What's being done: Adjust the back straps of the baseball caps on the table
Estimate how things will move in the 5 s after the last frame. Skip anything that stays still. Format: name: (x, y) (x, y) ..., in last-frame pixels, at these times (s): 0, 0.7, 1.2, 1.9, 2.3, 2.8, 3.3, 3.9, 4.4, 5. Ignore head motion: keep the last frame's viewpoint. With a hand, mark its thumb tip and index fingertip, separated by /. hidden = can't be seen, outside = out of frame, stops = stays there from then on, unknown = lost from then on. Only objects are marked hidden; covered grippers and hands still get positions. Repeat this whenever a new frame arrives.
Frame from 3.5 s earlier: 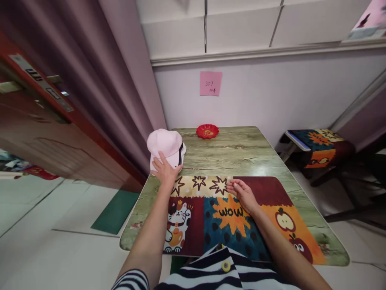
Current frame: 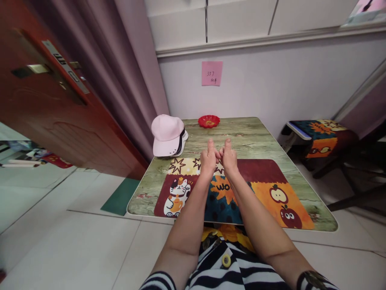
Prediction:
pink baseball cap: (167, 134) (167, 134) (167, 134) (168, 132) (167, 133) (168, 125) (206, 133) (218, 141) (212, 148) (214, 149)
left hand: (209, 141)/(220, 158) (182, 155)/(184, 159) (168, 153)/(167, 157) (168, 149)/(169, 154) (169, 149)/(168, 150) (175, 147)/(173, 147) (195, 150)/(193, 149) (198, 152)/(195, 148) (193, 148)/(200, 150) (205, 156)/(203, 161)
right hand: (228, 140)/(223, 158) (217, 158)/(218, 167) (215, 158)/(216, 167) (213, 154)/(214, 163) (213, 154)/(214, 163) (213, 154)/(215, 163) (225, 145)/(219, 146) (219, 150)/(220, 147) (224, 148)/(226, 143) (223, 146)/(224, 139)

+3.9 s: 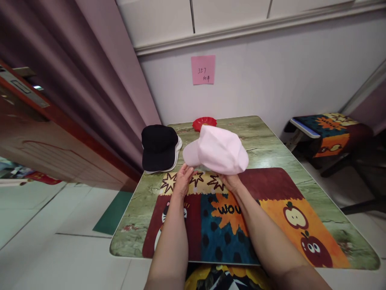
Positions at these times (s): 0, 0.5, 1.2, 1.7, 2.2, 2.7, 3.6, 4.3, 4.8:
pink baseball cap: (217, 151) (210, 159) (213, 161) (218, 160) (214, 161) stops
left hand: (194, 168)/(191, 162) (188, 164)/(197, 163) (203, 170)/(201, 177) (209, 176)/(210, 160) (201, 169)/(201, 164) (207, 169)/(210, 169) (210, 172)/(213, 169) (209, 166)/(210, 161) (212, 167)/(210, 163)
right hand: (220, 163)/(220, 158) (226, 160)/(227, 153) (224, 162)/(225, 152) (219, 170)/(216, 163) (217, 167)/(216, 166) (220, 164)/(214, 163) (217, 161)/(216, 164) (215, 163)/(212, 163) (212, 163)/(213, 168)

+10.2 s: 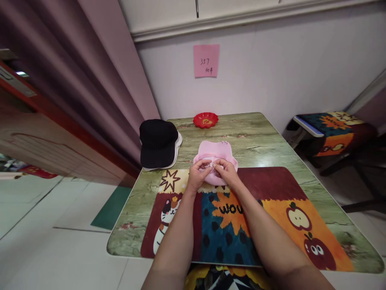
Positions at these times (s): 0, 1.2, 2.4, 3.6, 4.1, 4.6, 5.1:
right hand: (212, 165)/(214, 167) (209, 170)/(207, 163) (212, 169)/(208, 162) (213, 165)/(209, 162) (215, 163)/(212, 159) (212, 166)/(211, 164) (217, 162)/(218, 164)

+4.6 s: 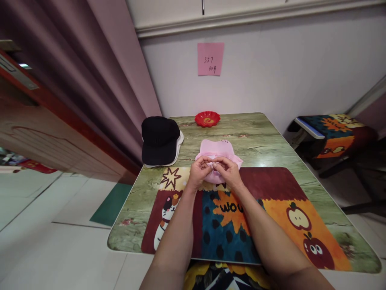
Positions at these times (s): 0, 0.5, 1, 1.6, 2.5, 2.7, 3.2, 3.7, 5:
right hand: (214, 165)/(213, 163) (219, 161)/(220, 163) (217, 160)/(221, 164) (217, 162)/(221, 164) (217, 162)/(220, 164) (216, 162)/(220, 163) (217, 162)/(217, 163) stops

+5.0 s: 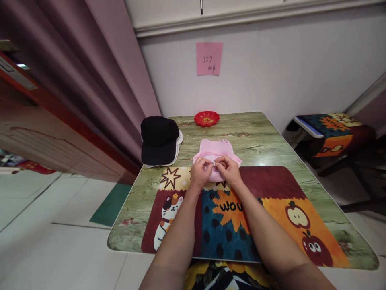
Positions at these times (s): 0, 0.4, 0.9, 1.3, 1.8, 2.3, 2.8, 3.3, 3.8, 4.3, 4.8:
left hand: (212, 165)/(212, 166) (213, 166)/(212, 167) (213, 167)/(211, 167) (210, 166)/(208, 165) (209, 163)/(205, 163) (210, 163)/(209, 159) (209, 165)/(212, 164) (209, 163)/(206, 163) (213, 165)/(212, 159) (210, 162)/(208, 159) (215, 165)/(212, 159)

